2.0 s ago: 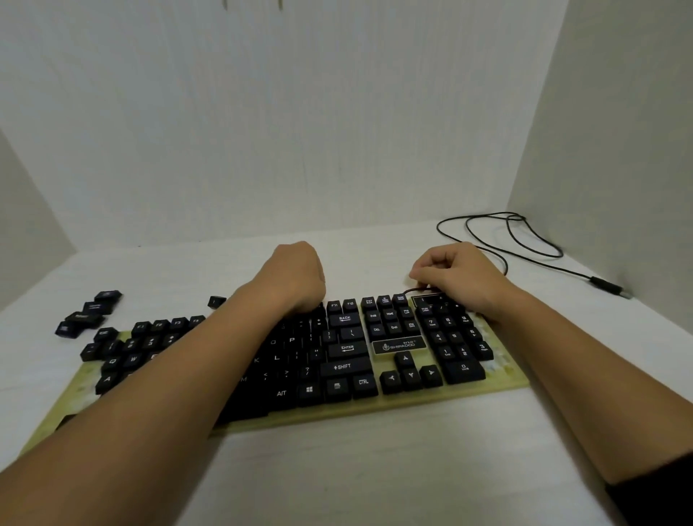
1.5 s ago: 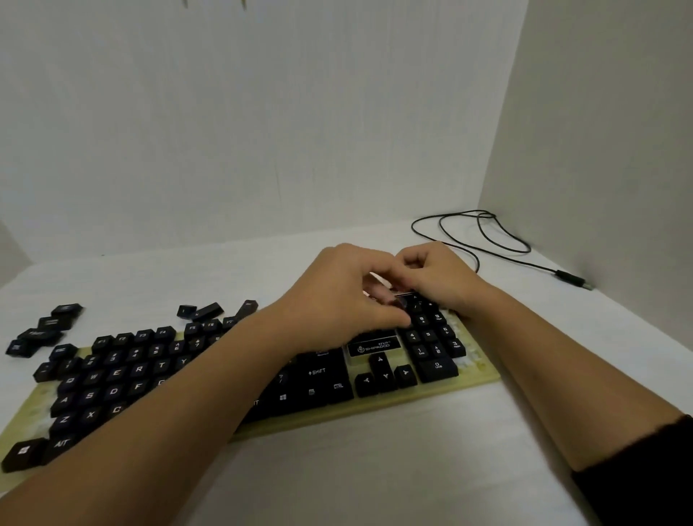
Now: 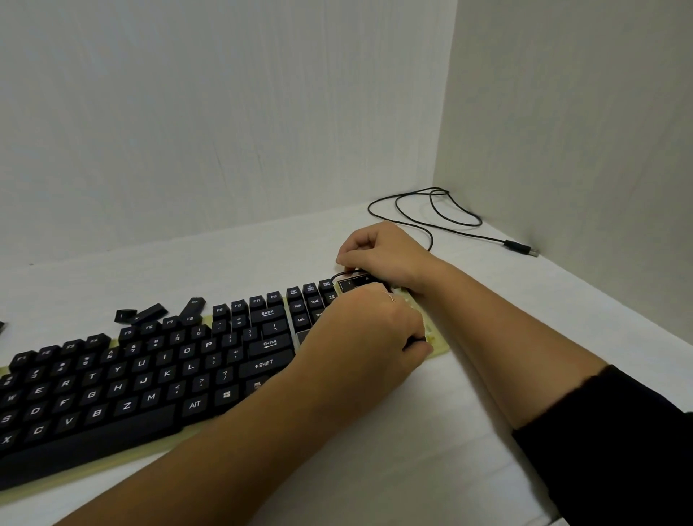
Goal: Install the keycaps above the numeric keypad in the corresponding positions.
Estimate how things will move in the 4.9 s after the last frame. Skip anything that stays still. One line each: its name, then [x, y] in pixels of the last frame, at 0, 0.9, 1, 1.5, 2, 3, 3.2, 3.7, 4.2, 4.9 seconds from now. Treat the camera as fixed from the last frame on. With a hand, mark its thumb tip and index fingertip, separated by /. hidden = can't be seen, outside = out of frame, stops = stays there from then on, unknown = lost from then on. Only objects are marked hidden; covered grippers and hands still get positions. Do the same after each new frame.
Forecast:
small black numpad decimal keycap: [413, 342] [416, 338] [416, 337] [409, 326] [406, 332] [413, 337] [413, 339] [411, 339] hidden hidden
left hand: [421, 334]/[405, 347] [422, 337]/[404, 345] [424, 335]/[413, 336] [419, 332]/[417, 322] [420, 335]/[427, 331] [422, 343]/[416, 350] [420, 342]/[411, 352] [426, 348]/[418, 325] [405, 351]/[403, 351] [406, 354]/[414, 343]
right hand: [343, 260]/[340, 264] [343, 260]/[340, 265] [346, 259]/[342, 264] [343, 260]/[341, 264] [364, 274]/[361, 276] stops

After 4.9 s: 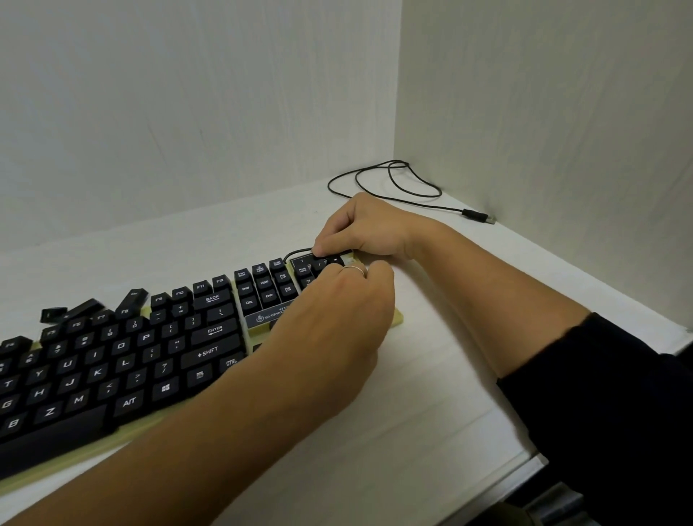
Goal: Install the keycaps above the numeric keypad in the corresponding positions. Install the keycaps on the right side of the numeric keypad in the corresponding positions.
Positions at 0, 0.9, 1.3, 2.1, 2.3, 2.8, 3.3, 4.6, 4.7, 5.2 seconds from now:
long black numpad Enter keycap: [133, 299] [133, 299] [133, 299] [133, 299] [133, 299] [133, 299] hidden [352, 269] [370, 282] [381, 297]
left hand: [362, 330]/[367, 318] [383, 326]/[378, 329] [374, 316]/[370, 324] [358, 318]/[349, 326] [361, 332]/[356, 328] [192, 218]/[214, 215] [157, 286]/[142, 286] [350, 287]/[365, 254] [373, 298]/[385, 273] [403, 305]/[390, 283]
right hand: [314, 254]/[315, 253] [317, 255]/[317, 255] [317, 254]/[316, 254] [318, 254]/[316, 254] [317, 252]/[316, 253] [309, 229]/[320, 249] [306, 225]/[320, 249] [316, 235]/[332, 248] [312, 230]/[334, 247] [311, 227]/[332, 246]

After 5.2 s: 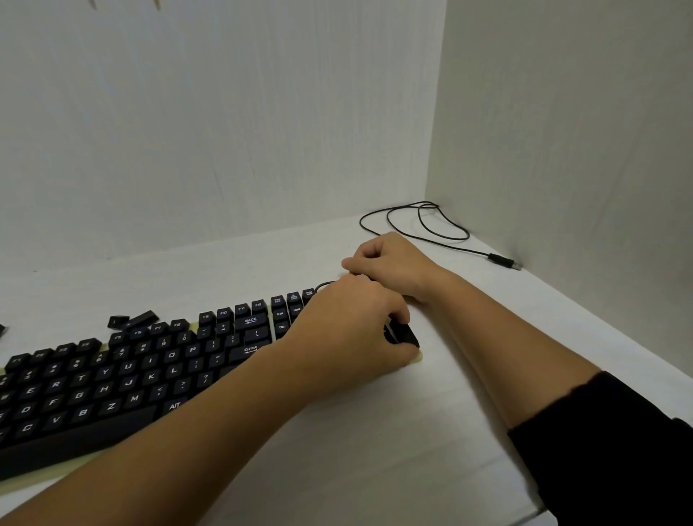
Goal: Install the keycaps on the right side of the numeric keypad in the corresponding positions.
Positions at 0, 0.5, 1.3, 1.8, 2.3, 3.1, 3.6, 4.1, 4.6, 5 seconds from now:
long black numpad plus keycap: [141, 320] [141, 320] [141, 320] [141, 320] [224, 308] [365, 287] [386, 306] [385, 307] [391, 316] [392, 317]
left hand: [423, 343]/[412, 321] [419, 337]/[405, 336] [322, 279]/[322, 269] [187, 306]/[176, 294] [151, 313]/[145, 309] [363, 300]/[387, 290] [383, 308]/[410, 306] [389, 301]/[400, 309] [388, 307]/[375, 328] [373, 328]/[373, 340]

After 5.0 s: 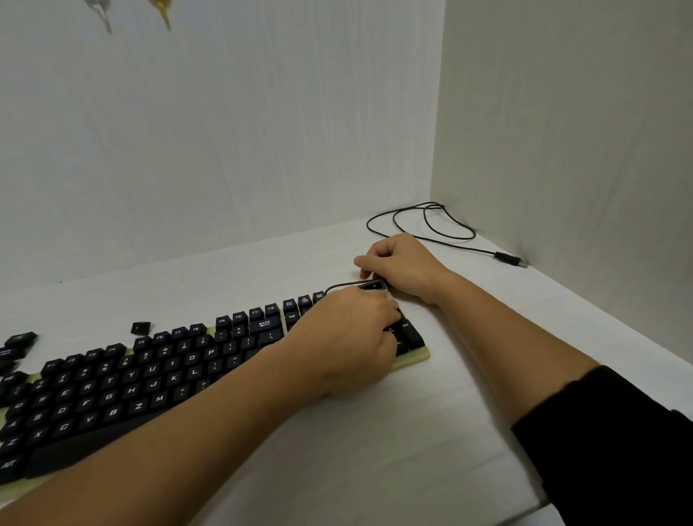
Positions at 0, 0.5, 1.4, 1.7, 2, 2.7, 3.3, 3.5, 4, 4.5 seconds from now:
small black numpad minus keycap: [141, 328] hidden hidden [128, 309] [215, 265] [325, 266] [351, 270] [355, 273] [371, 272] [375, 281]
left hand: [381, 329]/[381, 340] [215, 312]/[230, 307] [205, 367]/[217, 350] [205, 364]/[220, 331] [230, 344]/[233, 329] [317, 319]/[329, 299] [318, 322]/[332, 303] stops
right hand: [356, 260]/[363, 278] [313, 255]/[328, 272] [138, 336]/[128, 336] [137, 319]/[128, 309] [223, 276]/[205, 264] [322, 280]/[313, 263] [355, 285]/[340, 269] [365, 287]/[340, 271] [381, 281]/[360, 268] [386, 282]/[369, 276]

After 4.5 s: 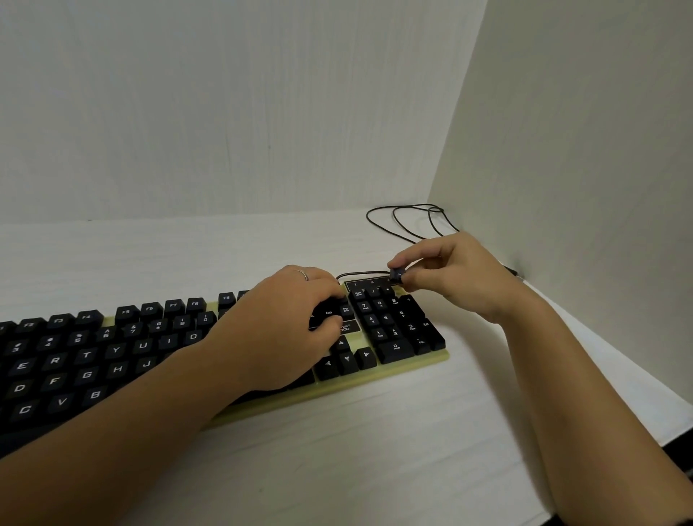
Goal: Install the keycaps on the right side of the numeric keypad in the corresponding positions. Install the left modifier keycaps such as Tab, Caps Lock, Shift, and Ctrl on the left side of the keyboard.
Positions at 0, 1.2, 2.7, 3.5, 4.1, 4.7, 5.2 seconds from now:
small black numpad minus keycap: [397, 274] [403, 289] [406, 281] [404, 289] stops
left hand: [338, 313]/[349, 294] [337, 310]/[349, 293] [340, 308]/[351, 292] [340, 308]/[352, 291] [339, 308]/[351, 290] [336, 309]/[349, 292] [170, 283]/[189, 262]
right hand: [405, 277]/[392, 269] [399, 288]/[404, 281] [409, 278]/[410, 274] [405, 285]/[404, 284] [403, 288]/[399, 286] [411, 259]/[409, 270] [248, 241]/[247, 256]

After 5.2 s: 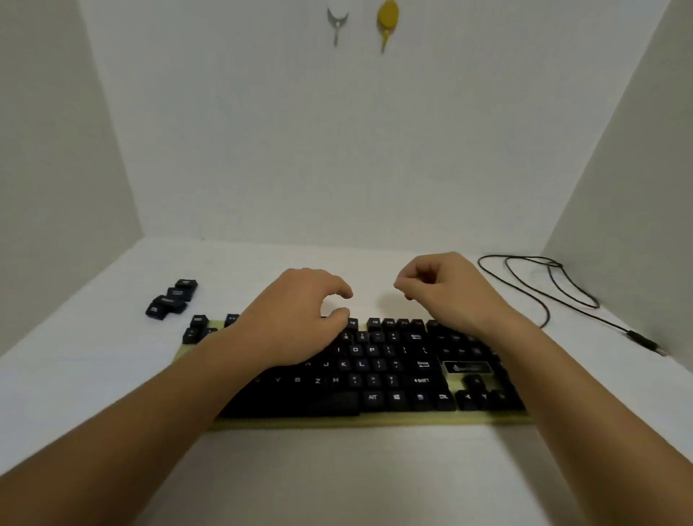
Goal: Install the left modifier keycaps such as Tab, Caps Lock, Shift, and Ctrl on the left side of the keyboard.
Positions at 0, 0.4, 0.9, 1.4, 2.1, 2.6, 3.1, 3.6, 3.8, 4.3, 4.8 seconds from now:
black Tab keycap: [186, 284] [198, 289] [214, 295] [232, 303] [240, 318] [236, 318] [239, 316] [237, 317] [237, 317] [237, 317] hidden
black Caps Lock keycap: [180, 293] hidden hidden hidden hidden hidden hidden hidden hidden [199, 282] [226, 316]
left hand: [346, 304]/[356, 290] [189, 274]/[203, 263] [191, 285]/[205, 282] [234, 318]/[243, 300] [230, 319]/[246, 314] [225, 321]/[232, 315] [233, 320]/[242, 320] [187, 288]/[219, 263] [192, 276]/[196, 290] [215, 283]/[217, 273] [229, 327]/[244, 312]
right hand: [402, 279]/[399, 291] [329, 302]/[333, 296] [340, 298]/[352, 319] [352, 290]/[362, 311] [335, 300]/[337, 299] [338, 301]/[337, 295] stops

